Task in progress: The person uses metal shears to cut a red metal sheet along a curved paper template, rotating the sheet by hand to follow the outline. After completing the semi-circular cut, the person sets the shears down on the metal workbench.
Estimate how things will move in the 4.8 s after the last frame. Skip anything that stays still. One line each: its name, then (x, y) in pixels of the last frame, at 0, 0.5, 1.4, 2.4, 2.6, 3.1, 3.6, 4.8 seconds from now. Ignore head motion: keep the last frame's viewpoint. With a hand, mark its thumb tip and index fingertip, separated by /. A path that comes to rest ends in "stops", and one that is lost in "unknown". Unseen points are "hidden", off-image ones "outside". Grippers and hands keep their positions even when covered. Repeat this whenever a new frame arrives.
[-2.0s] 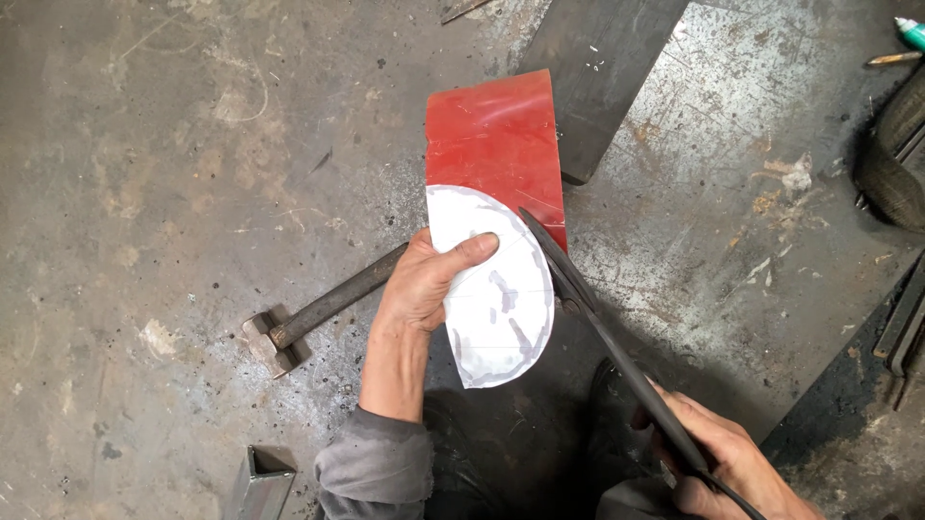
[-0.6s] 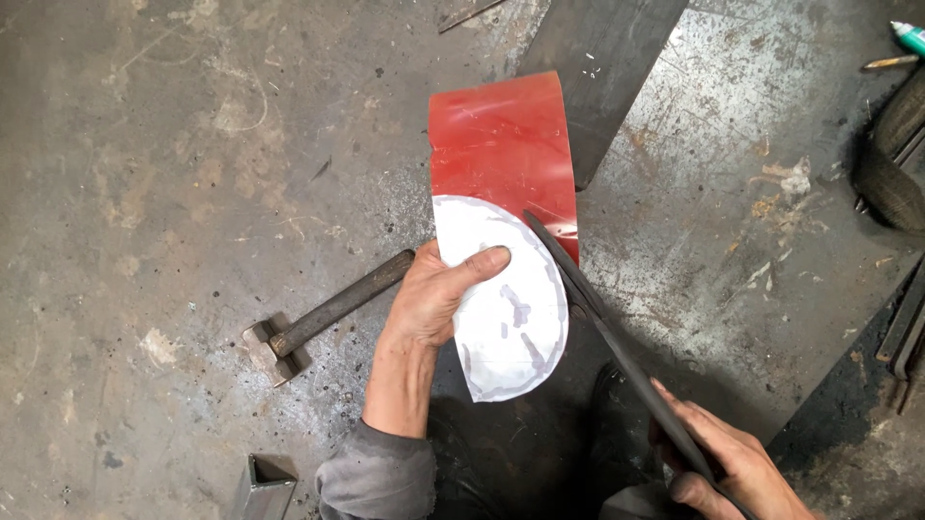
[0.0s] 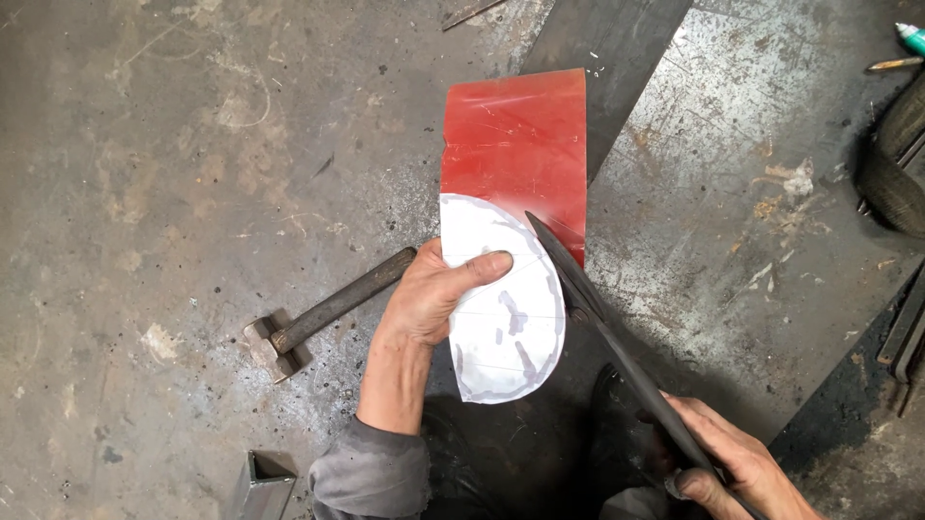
long black metal shears: (627, 364) (638, 361) stops
right hand: (681, 471)/(658, 396) (676, 464)/(661, 385) (674, 458)/(654, 389) (676, 453)/(662, 377) (681, 450)/(664, 377) (681, 454)/(665, 376) (667, 453)/(655, 378) (685, 457)/(663, 378)

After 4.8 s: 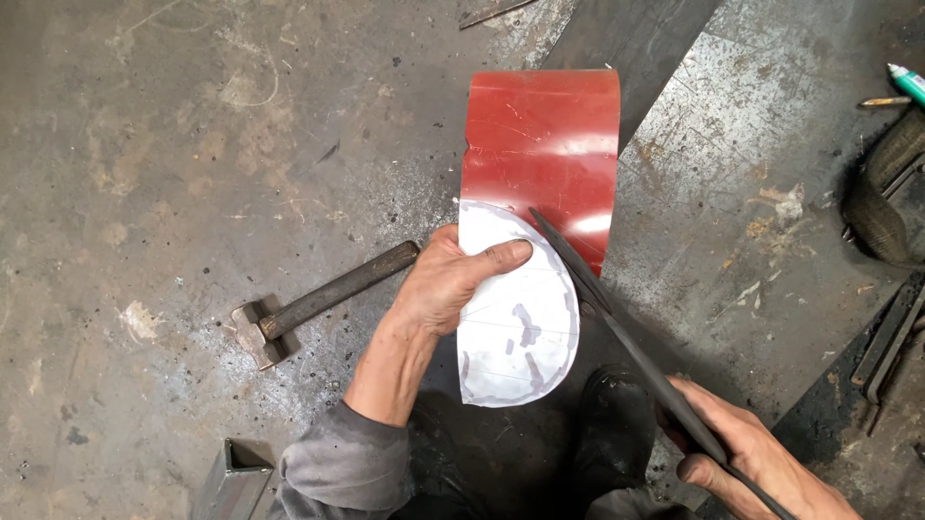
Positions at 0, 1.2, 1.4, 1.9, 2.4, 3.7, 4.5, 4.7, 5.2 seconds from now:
red metal sheet: (541, 162) (552, 155) (558, 155) (556, 155) (548, 172) (490, 210) (488, 202) (491, 204) (496, 205)
white semicircular paper template: (515, 305) (512, 308) (512, 309) (506, 308) (494, 307) (455, 346) (455, 350) (455, 353) (458, 359)
long black metal shears: (640, 358) (652, 361) (653, 360) (654, 360) (637, 360) (592, 375) (588, 370) stops
left hand: (521, 254)/(527, 241) (523, 259)/(528, 246) (525, 262)/(531, 250) (520, 260)/(526, 247) (516, 258)/(522, 247) (470, 291)/(477, 279) (467, 294)/(475, 278) (470, 301)/(477, 287) (472, 306)/(480, 294)
right hand: (682, 462)/(660, 382) (688, 461)/(668, 383) (689, 465)/(668, 385) (704, 471)/(694, 386) (718, 440)/(668, 388) (669, 488)/(625, 406) (656, 478)/(631, 416) (657, 481)/(634, 407) (646, 474)/(621, 405)

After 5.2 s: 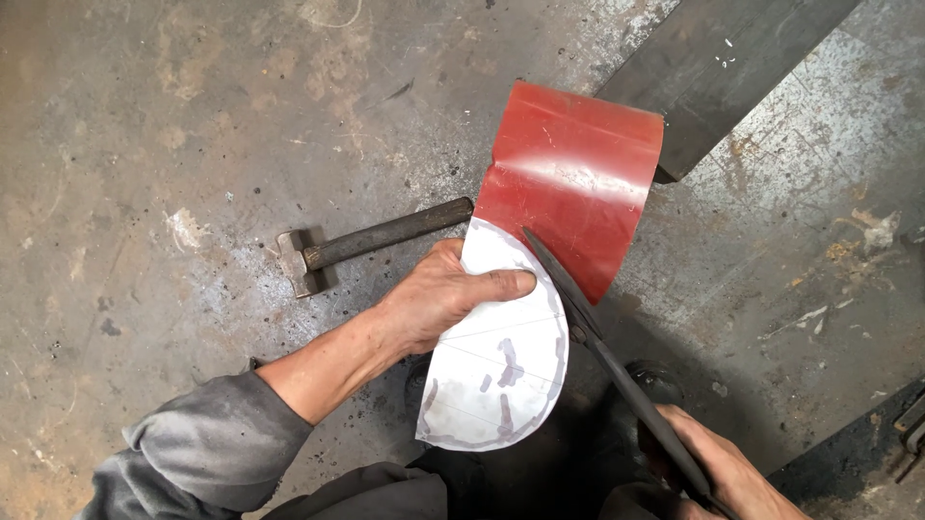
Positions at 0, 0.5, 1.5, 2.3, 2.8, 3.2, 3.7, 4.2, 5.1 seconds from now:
red metal sheet: (567, 183) (563, 185) (570, 185) (577, 195) (579, 197) (580, 197) (575, 193) (589, 184) (589, 202)
white semicircular paper template: (497, 338) (492, 338) (482, 340) (483, 349) (477, 348) (479, 349) (482, 346) (495, 334) (477, 351)
left hand: (522, 287)/(530, 276) (520, 288)/(526, 280) (517, 293)/(523, 287) (518, 303)/(524, 297) (516, 305)/(520, 299) (519, 306)/(524, 300) (518, 304)/(525, 296) (515, 269)/(529, 275) (512, 284)/(519, 290)
right hand: (664, 487)/(647, 412) (666, 485)/(652, 411) (672, 490)/(659, 412) (662, 498)/(652, 415) (682, 495)/(662, 418) (665, 490)/(649, 413) (666, 491)/(643, 416) (666, 490)/(647, 420) (658, 497)/(642, 409)

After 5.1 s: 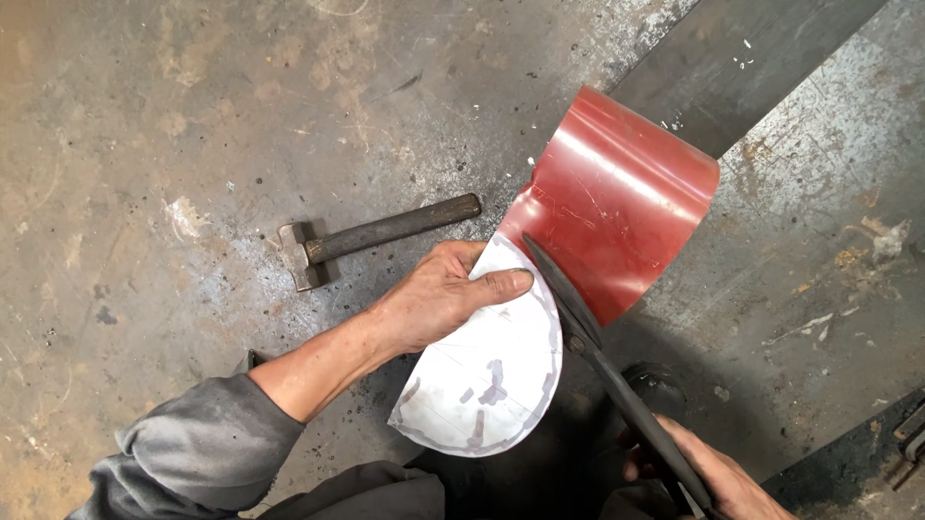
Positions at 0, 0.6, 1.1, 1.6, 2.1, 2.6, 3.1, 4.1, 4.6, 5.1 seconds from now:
white semicircular paper template: (486, 351) (488, 356) (488, 357) (487, 352) (477, 356) (476, 357) (478, 357) (469, 365) (467, 375) (456, 372)
left hand: (524, 284)/(531, 290) (523, 283)/(533, 291) (525, 281)/(535, 284) (530, 282)/(540, 286) (525, 290)/(531, 295) (522, 288)/(532, 290) (524, 290)/(532, 291) (517, 295)/(526, 296) (520, 304)/(521, 309) (512, 298)/(516, 299)
right hand: (660, 503)/(646, 413) (680, 508)/(650, 424) (675, 504)/(662, 421) (680, 498)/(667, 421) (679, 499)/(669, 422) (678, 498)/(662, 420) (682, 494)/(669, 424) (691, 427)/(659, 415) (693, 486)/(673, 409) (693, 466)/(664, 404)

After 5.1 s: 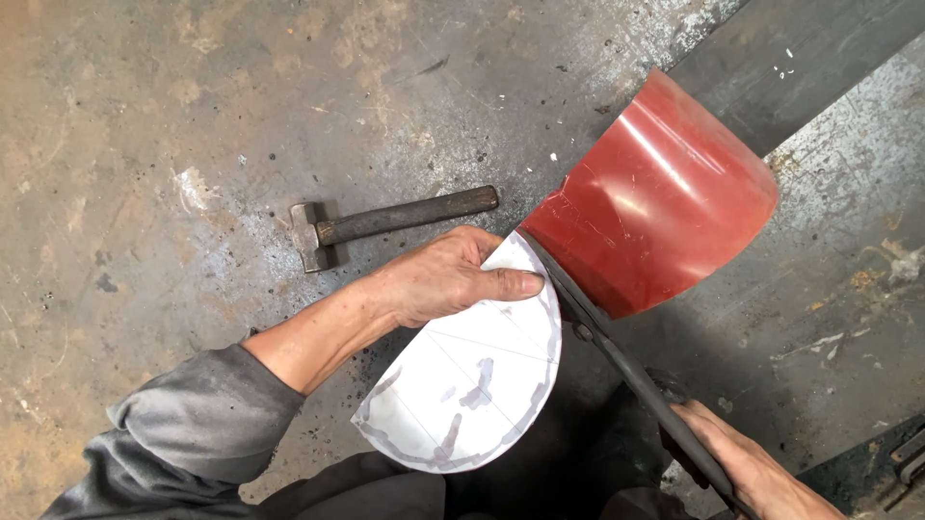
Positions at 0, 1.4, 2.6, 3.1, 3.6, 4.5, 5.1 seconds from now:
red metal sheet: (652, 202) (639, 200) (668, 203) (678, 194) (680, 206) (667, 215) (653, 203)
white semicircular paper template: (468, 361) (488, 335) (492, 359) (487, 363) (480, 370) (462, 370) (464, 358)
long black metal shears: (633, 374) (623, 364) (634, 361) (640, 362) (636, 355) (636, 353) (637, 345)
left hand: (533, 290)/(534, 293) (539, 271)/(547, 262) (543, 275)/(562, 274) (541, 276)/(562, 277) (537, 284)/(557, 281) (536, 287)/(546, 287) (537, 275)/(550, 279)
right hand: (690, 478)/(663, 414) (674, 480)/(667, 412) (700, 483)/(683, 406) (699, 485)/(684, 406) (719, 482)/(694, 402) (744, 468)/(690, 394) (702, 461)/(685, 388)

